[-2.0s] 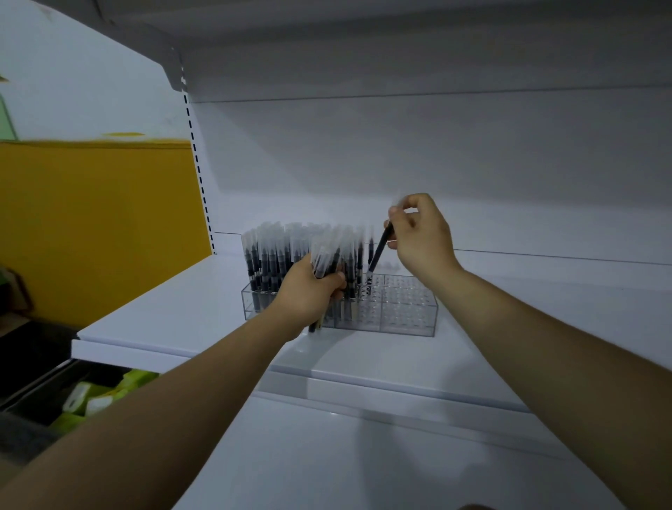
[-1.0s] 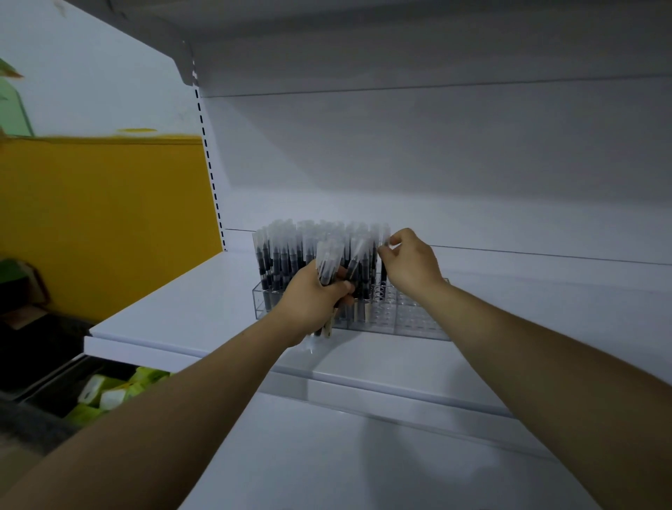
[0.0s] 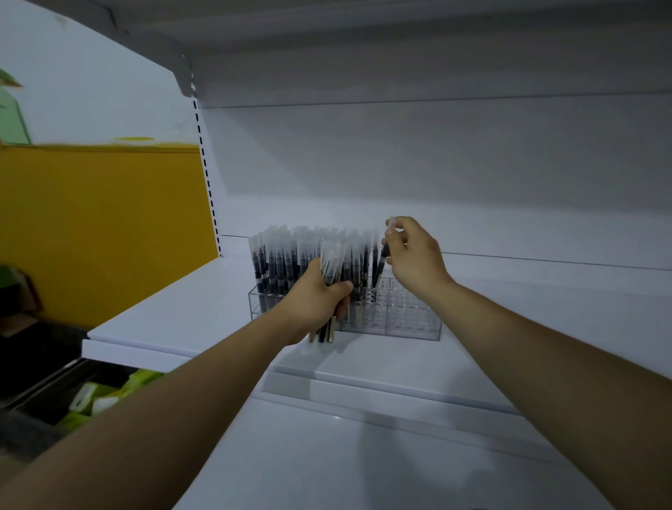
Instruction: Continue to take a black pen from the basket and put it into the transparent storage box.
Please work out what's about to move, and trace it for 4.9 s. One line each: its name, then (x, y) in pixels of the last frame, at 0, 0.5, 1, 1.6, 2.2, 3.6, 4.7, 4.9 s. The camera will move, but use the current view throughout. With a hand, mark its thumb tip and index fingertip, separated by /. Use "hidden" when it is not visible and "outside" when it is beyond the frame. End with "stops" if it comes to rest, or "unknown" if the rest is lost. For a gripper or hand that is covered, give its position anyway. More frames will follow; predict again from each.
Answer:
black pen: (382, 259) (375, 271) hidden hidden hidden hidden hidden hidden
black pen: hidden hidden (349, 284) (379, 256) (371, 273) hidden hidden hidden
black pen: hidden hidden hidden hidden hidden hidden (345, 293) (371, 276)
left hand: (347, 278)/(343, 271) (340, 280)/(345, 279) (351, 273)/(357, 275) (344, 280)/(350, 279) (340, 283)/(347, 281) (344, 291)/(352, 287) (359, 290)/(366, 292) (355, 297)/(361, 303)
right hand: (390, 226)/(383, 223) (375, 239)/(378, 243) (357, 244)/(355, 247) (390, 217)/(386, 222) (373, 236)/(370, 239) (387, 222)/(388, 228) (349, 258)/(343, 256) (371, 232)/(368, 238)

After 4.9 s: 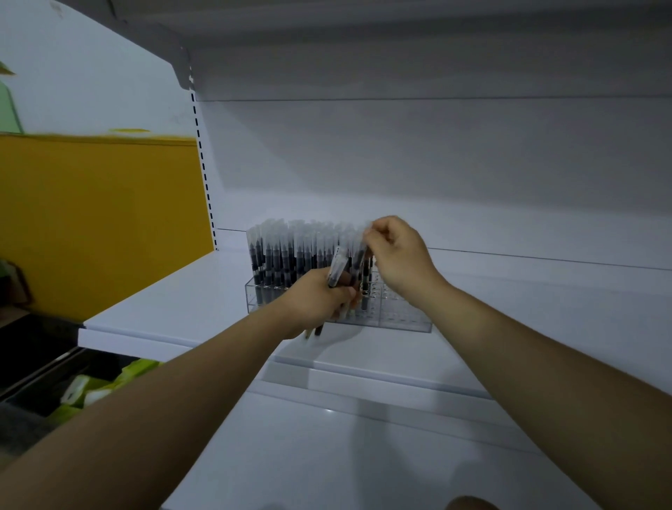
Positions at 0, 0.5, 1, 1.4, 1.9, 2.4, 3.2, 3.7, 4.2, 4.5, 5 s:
black pen: hidden hidden hidden (337, 282) (392, 247) (390, 240) (379, 265) (379, 262) (379, 259) (379, 259) hidden
black pen: hidden hidden hidden hidden hidden hidden hidden (355, 285) (397, 244) (386, 248) (380, 259)
left hand: (350, 289)/(355, 296) (340, 292)/(348, 290) (340, 292)/(347, 290) (352, 288)/(360, 292) (355, 295)/(358, 287) (355, 287)/(363, 285) (356, 282)/(360, 282) (376, 287)/(370, 291) (354, 347)/(343, 324) stops
right hand: (366, 226)/(363, 232) (371, 232)/(372, 231) (365, 245)/(369, 247) (348, 244)/(336, 245) (414, 200)/(407, 206) (400, 212)/(398, 212) (376, 225)/(377, 241) (366, 248)/(365, 263) (406, 214)/(404, 217) (393, 218)/(391, 222) (384, 227)/(385, 234)

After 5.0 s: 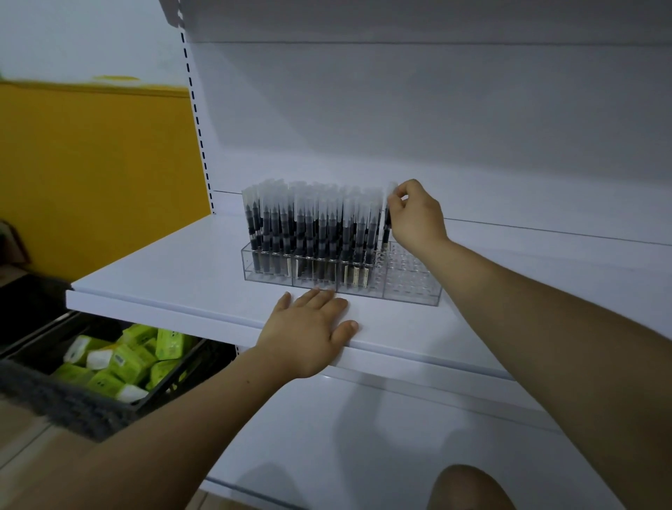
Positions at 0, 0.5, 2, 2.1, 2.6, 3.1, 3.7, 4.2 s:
left hand: (351, 319)/(347, 295) (354, 317)/(341, 293) outside outside outside outside outside outside
right hand: (394, 191)/(394, 199) (390, 196)/(404, 191) outside outside outside outside outside outside

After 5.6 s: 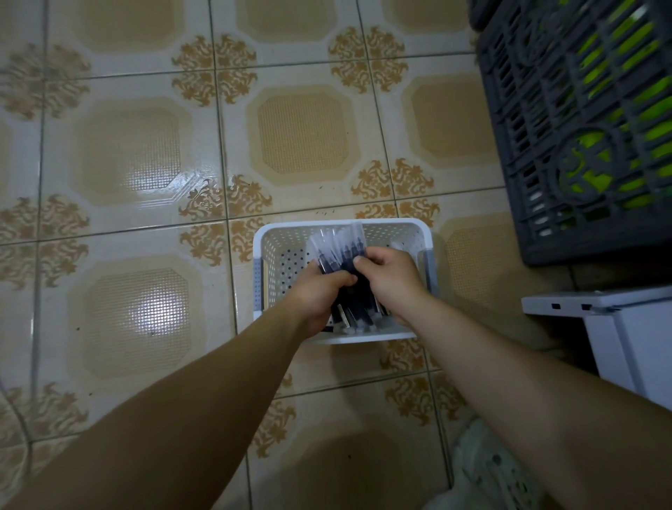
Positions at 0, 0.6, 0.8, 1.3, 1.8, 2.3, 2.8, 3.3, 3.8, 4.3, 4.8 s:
bunch of black pens: (348, 272) (359, 242) (434, 215) hidden hidden hidden hidden hidden hidden hidden hidden
left hand: (352, 282)/(362, 261) (365, 242)/(380, 208) (455, 200)/(515, 145) unknown
right hand: (356, 259)/(346, 259) (368, 212)/(370, 214) (459, 148)/(462, 144) unknown

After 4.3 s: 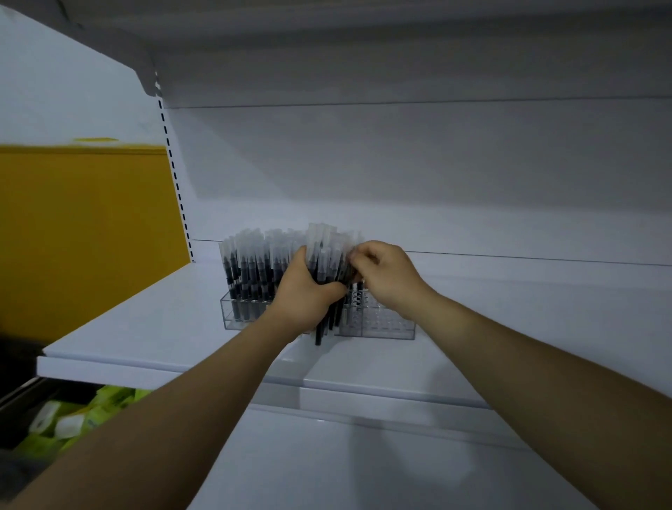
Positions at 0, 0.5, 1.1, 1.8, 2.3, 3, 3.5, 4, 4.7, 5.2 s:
bunch of black pens: (328, 277) (318, 285) (316, 285) (331, 283) (316, 287) (313, 288) (326, 285) (314, 287) (316, 286) (322, 285)
black pen: (345, 280) (364, 257) (359, 277) hidden hidden hidden hidden hidden hidden hidden
black pen: hidden hidden hidden (347, 287) (370, 259) (358, 281) hidden hidden hidden hidden
black pen: hidden hidden hidden hidden hidden hidden (346, 288) (368, 262) (360, 281) hidden
left hand: (338, 289)/(330, 256) (336, 293)/(314, 256) (335, 294)/(319, 260) (351, 289)/(338, 258) (337, 288)/(322, 260) (331, 288)/(324, 267) (346, 284)/(340, 269) (327, 291)/(324, 276) (334, 289)/(329, 273) (342, 285)/(340, 272)
right hand: (351, 248)/(349, 264) (373, 236)/(365, 238) (362, 252)/(357, 253) (353, 259)/(351, 268) (379, 235)/(377, 236) (360, 252)/(363, 254) (357, 254)/(354, 261) (384, 234)/(379, 238) (362, 248)/(364, 253) (361, 248)/(359, 251)

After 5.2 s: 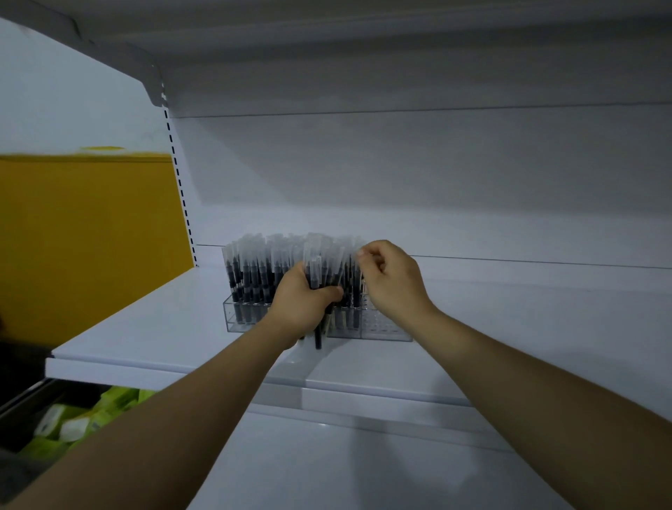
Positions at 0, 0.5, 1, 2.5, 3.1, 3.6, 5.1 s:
black pen: hidden (391, 249) (379, 255) hidden hidden hidden hidden
black pen: hidden hidden hidden (369, 265) (380, 255) (370, 270) hidden
right hand: (359, 252)/(357, 255) (400, 222)/(405, 228) (384, 235)/(388, 237) (379, 237)/(378, 246) (393, 225)/(389, 228) (373, 239)/(376, 247) (386, 229)/(386, 231)

